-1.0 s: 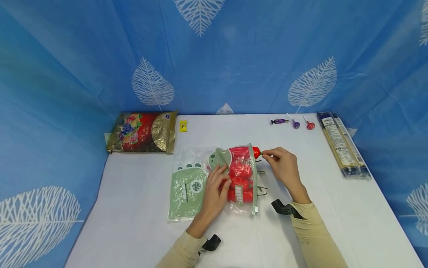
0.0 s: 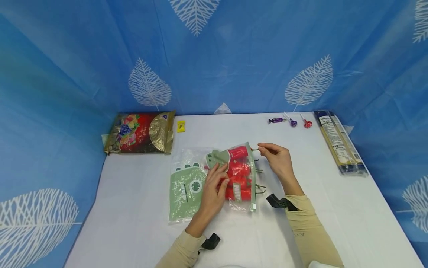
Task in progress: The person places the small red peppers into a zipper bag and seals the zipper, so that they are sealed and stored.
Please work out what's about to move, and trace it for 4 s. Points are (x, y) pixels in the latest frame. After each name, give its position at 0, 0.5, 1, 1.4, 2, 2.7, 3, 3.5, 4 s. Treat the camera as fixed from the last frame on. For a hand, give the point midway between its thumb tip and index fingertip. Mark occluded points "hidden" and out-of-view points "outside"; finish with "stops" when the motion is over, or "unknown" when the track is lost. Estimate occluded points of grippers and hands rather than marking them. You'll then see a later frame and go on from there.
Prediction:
clear zipper bag with green cartoon print: (213, 182) (212, 181) (216, 181) (217, 179) (219, 156) (206, 152) (187, 146) (216, 156) (221, 158)
left hand: (231, 180) (229, 177) (241, 147) (249, 145) (176, 124) (180, 106) (266, 124) (218, 123) (156, 136)
right hand: (261, 146) (258, 149) (261, 203) (255, 209) (271, 144) (260, 120) (259, 124) (271, 125) (285, 125)

